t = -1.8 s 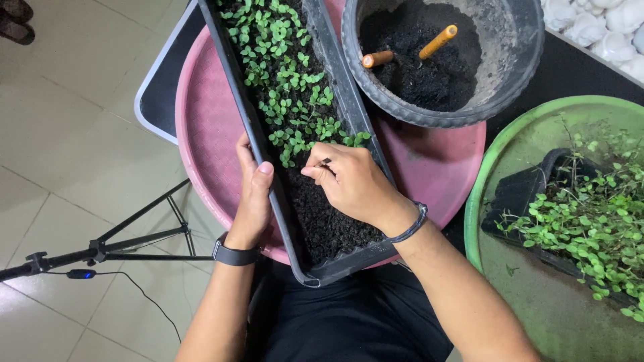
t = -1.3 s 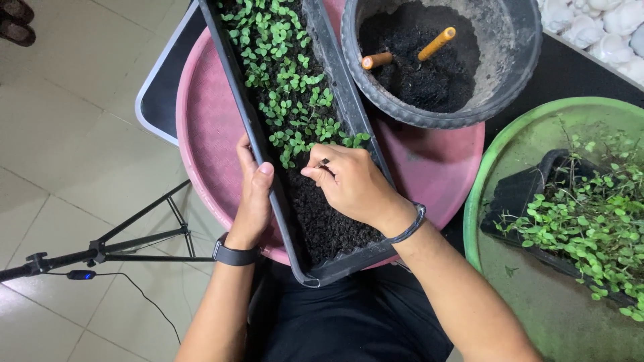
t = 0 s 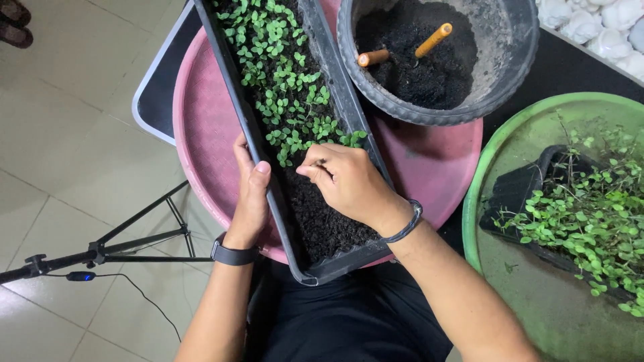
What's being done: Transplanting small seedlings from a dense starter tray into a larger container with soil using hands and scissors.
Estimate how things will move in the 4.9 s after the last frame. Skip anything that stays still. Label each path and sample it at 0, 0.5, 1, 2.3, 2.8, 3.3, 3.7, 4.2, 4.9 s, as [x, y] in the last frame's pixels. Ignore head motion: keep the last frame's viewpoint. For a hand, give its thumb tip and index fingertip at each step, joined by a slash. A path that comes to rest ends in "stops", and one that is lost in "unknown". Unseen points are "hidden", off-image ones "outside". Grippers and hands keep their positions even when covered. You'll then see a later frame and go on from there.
right hand: [298, 162]/[311, 176] [298, 162]/[308, 174] [300, 163]/[308, 171] [300, 160]/[307, 169] [303, 159]/[308, 171] [305, 155]/[311, 164] [303, 161]/[310, 169] [298, 159]/[304, 165] [348, 134]/[341, 136]

